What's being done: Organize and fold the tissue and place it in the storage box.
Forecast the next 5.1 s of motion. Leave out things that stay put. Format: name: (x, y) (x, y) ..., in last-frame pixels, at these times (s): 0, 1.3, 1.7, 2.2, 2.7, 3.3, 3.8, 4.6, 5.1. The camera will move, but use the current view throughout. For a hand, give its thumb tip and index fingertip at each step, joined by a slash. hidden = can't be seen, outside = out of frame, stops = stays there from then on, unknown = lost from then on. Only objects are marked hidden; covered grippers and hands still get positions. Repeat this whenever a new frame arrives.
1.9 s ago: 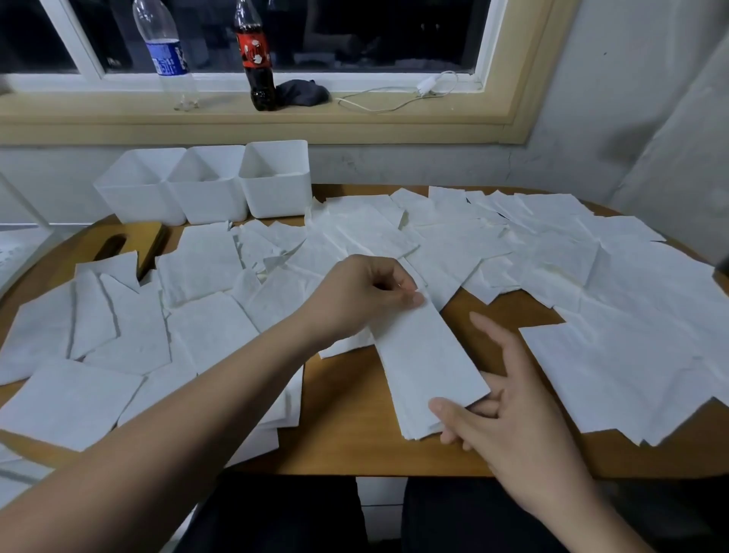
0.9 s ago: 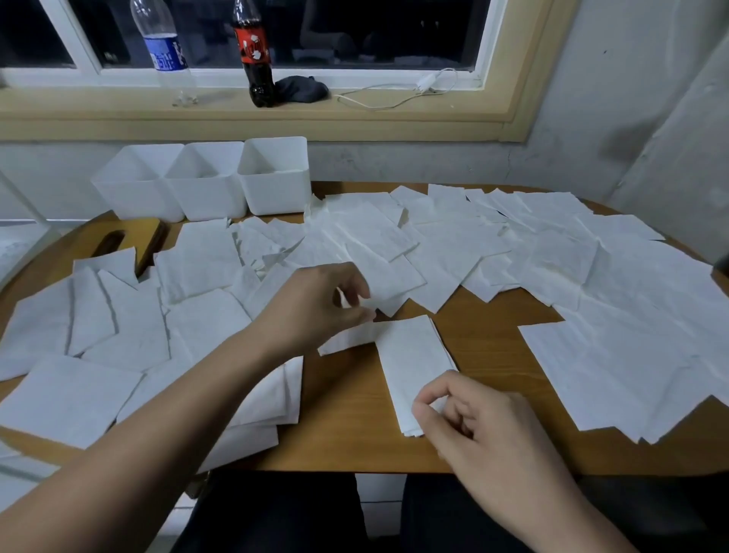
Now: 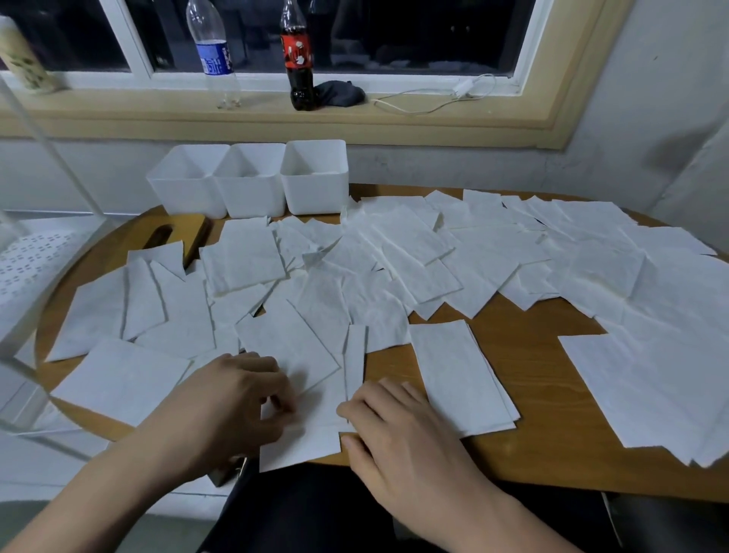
white tissue: (288, 351) (432, 367) (471, 375) (471, 374) (478, 390) stops
white tissue: (330, 388) (330, 388) (330, 388) (330, 388) (320, 385) (329, 369) (331, 357) (401, 322) (426, 342)
left hand: (284, 426)/(289, 415) (392, 307)/(391, 292) (436, 323)/(440, 318) (396, 342)/(398, 323) (307, 435)/(305, 422) (313, 381)/(320, 376) (324, 383)/(324, 363) (382, 280)/(376, 280) (406, 276)/(394, 277)
right hand: (349, 433)/(347, 426) (434, 366)/(428, 346) (471, 387)/(488, 344) (449, 406)/(449, 374) (356, 419)/(359, 422) (358, 375)/(360, 375) (357, 349)/(354, 351) (417, 293)/(402, 292) (436, 351)/(452, 302)

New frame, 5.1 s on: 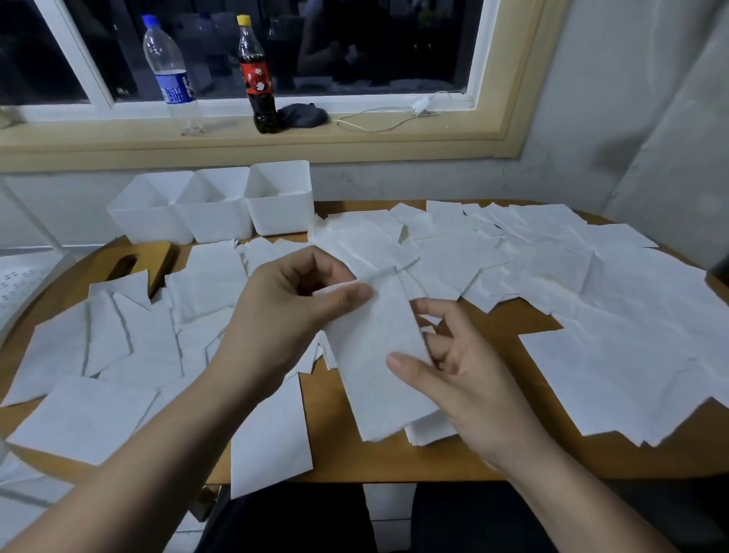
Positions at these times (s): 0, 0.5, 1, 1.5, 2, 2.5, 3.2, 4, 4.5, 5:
white tissue: (376, 353) (433, 383) (431, 386) (429, 385) (429, 385) (429, 385) hidden hidden hidden hidden
white tissue: (271, 437) (271, 437) (271, 437) (266, 437) (278, 443) (418, 371) (429, 383) (415, 387) (423, 428) hidden
white tissue: (327, 327) (327, 327) (327, 327) (327, 327) (327, 327) (344, 329) (347, 325) (349, 324) (383, 368) (398, 397)
left hand: (360, 291)/(349, 292) (414, 327)/(407, 328) (390, 333)/(387, 317) (266, 412)/(263, 395) (301, 377)/(303, 366) (349, 355)/(346, 351) (340, 349)/(340, 352) (328, 293)/(335, 299) (366, 313)/(369, 325) (378, 346)/(371, 343)
right hand: (393, 360)/(407, 312) (451, 398)/(460, 355) (447, 400)/(465, 364) (293, 492)/(286, 446) (315, 460)/(310, 454) (445, 349)/(426, 339) (409, 341)/(411, 345) (410, 380)/(400, 364) (423, 360)/(411, 339) (420, 401)/(422, 352)

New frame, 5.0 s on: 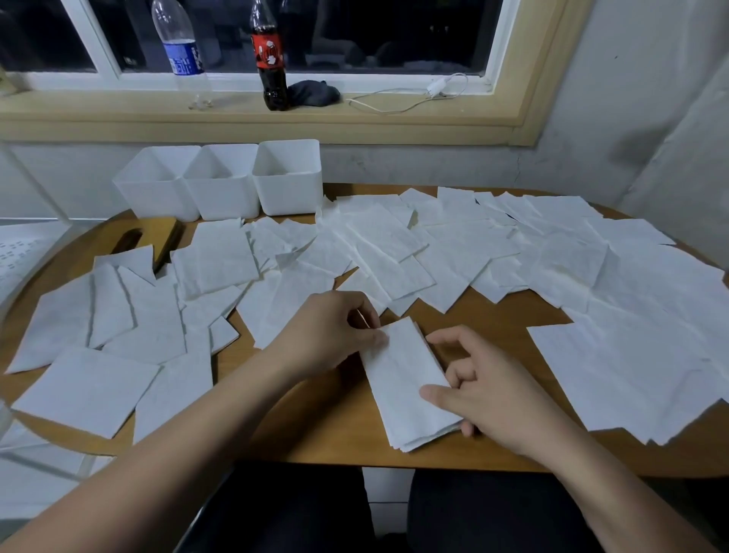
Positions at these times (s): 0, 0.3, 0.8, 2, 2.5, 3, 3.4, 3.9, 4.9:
white tissue: (289, 300) (289, 300) (284, 305) (297, 328) (332, 299) (329, 317) (347, 312) (364, 309) (372, 315)
left hand: (384, 331)/(377, 327) (359, 325)/(353, 316) (305, 352)/(295, 339) (314, 315)/(304, 318) (293, 283)/(312, 297) (313, 266)/(331, 284) (317, 273)/(335, 287) (337, 290)/(334, 264) (326, 272)/(331, 279)
right hand: (424, 387)/(428, 339) (427, 390)/(432, 339) (354, 365)/(349, 348) (369, 289)/(386, 318) (410, 273)/(403, 273) (390, 282)/(378, 282) (397, 264)/(391, 280) (406, 262)/(400, 276) (405, 271)/(408, 293)

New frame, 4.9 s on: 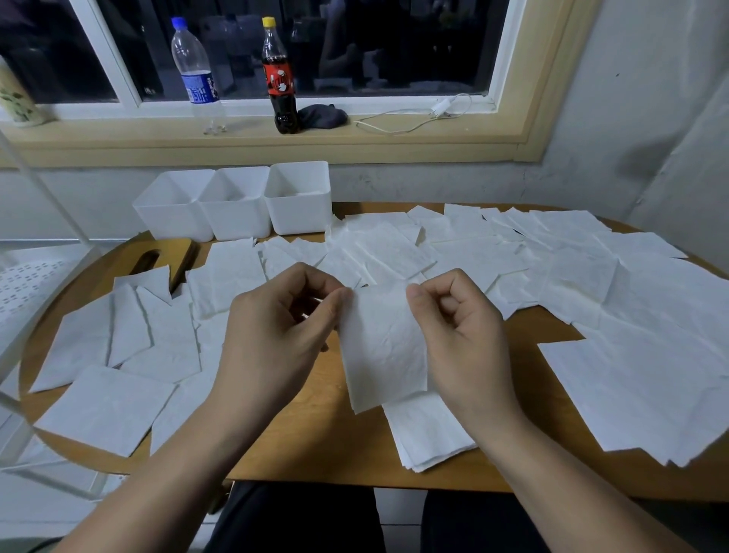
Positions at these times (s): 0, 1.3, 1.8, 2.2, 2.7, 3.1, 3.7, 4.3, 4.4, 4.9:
stack of folded white tissues: (426, 424) (426, 424) (423, 405) (423, 405) (426, 368) (420, 366) (418, 364) (382, 249) (365, 228) (226, 155)
white tissue: (384, 345) (417, 400) (421, 400) (420, 402) hidden hidden hidden hidden hidden hidden
left hand: (337, 293)/(342, 299) (379, 351)/(371, 350) (402, 358)/(391, 345) (405, 363)/(400, 342) (388, 342)/(390, 323) (383, 379)/(374, 347) (398, 387)/(380, 347) (369, 270)/(359, 267) (351, 245)/(340, 244) (231, 166)/(221, 178)
right hand: (413, 291)/(417, 312) (440, 403)/(450, 366) (430, 420)/(457, 395) (424, 423)/(455, 399) (440, 395)/(450, 365) (437, 385)/(450, 334) (448, 386)/(449, 345) (411, 269)/(402, 247) (391, 246)/(379, 221) (267, 157)/(273, 150)

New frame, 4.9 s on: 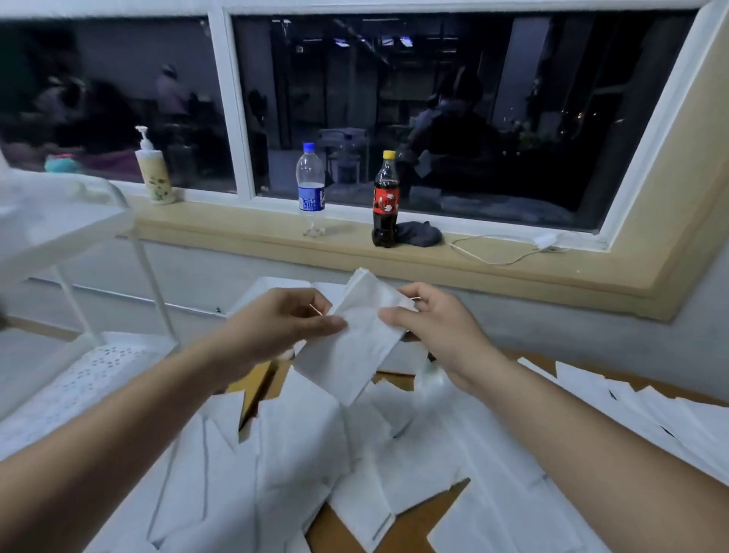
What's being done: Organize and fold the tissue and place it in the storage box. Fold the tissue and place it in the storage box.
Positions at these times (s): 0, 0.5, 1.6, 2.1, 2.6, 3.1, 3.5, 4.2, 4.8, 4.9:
stack of folded white tissues: (353, 336) (273, 278) (273, 306) stops
left hand: (343, 322)/(328, 329) (268, 270)/(257, 281) (263, 290)/(253, 280) (264, 357)/(253, 358) outside outside outside outside outside outside
right hand: (383, 315)/(388, 304) (292, 262)/(307, 249) (302, 280)/(294, 274) (328, 339)/(319, 332) outside outside outside outside outside outside

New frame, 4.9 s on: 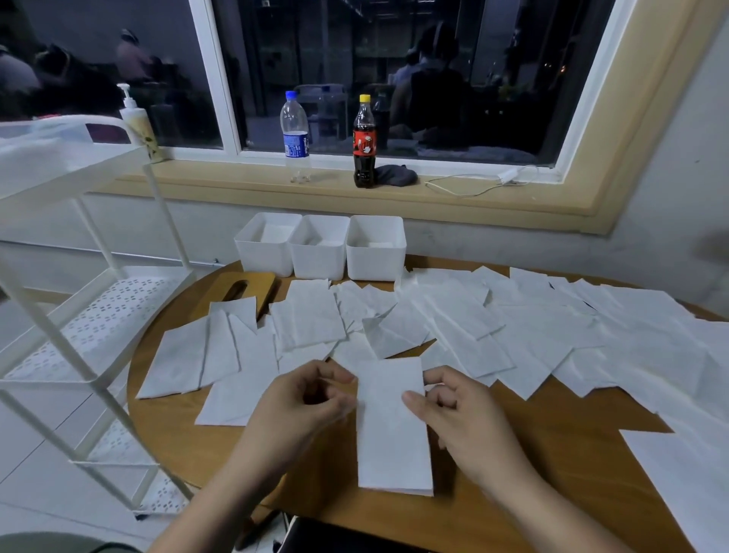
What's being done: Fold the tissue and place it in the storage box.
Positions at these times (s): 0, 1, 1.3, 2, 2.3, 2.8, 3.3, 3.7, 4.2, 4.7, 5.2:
white tissue: (393, 424) (401, 428) (403, 433) (382, 447) (382, 447) (382, 447) (382, 447) (382, 447) (382, 447) hidden hidden
white tissue: (304, 389) (304, 389) (304, 389) (311, 407) (300, 420) (284, 411) (351, 364) (398, 368) (392, 414) (396, 436) (396, 445)
white tissue: (174, 359) (174, 359) (174, 359) (174, 359) (174, 359) (182, 366) (184, 367) (182, 365) (180, 370) (180, 372) (250, 363)
left hand: (347, 398)/(352, 387) (371, 419)/(365, 401) (356, 417)/(353, 406) (306, 434)/(304, 429) (254, 408)/(252, 395) (195, 402)/(189, 404) (176, 401)/(182, 393) (173, 394)/(177, 387) (172, 396)/(178, 388) (172, 387)/(174, 383) (249, 361)/(248, 355)
right hand: (408, 392)/(409, 391) (407, 408)/(422, 384) (408, 409)/(426, 370) (317, 417)/(308, 399) (332, 413)/(323, 411) (331, 382)/(324, 386) (381, 329)/(378, 328) (414, 371)/(409, 368) (402, 447)/(399, 451) (407, 485)/(412, 488) (416, 439)/(410, 448)

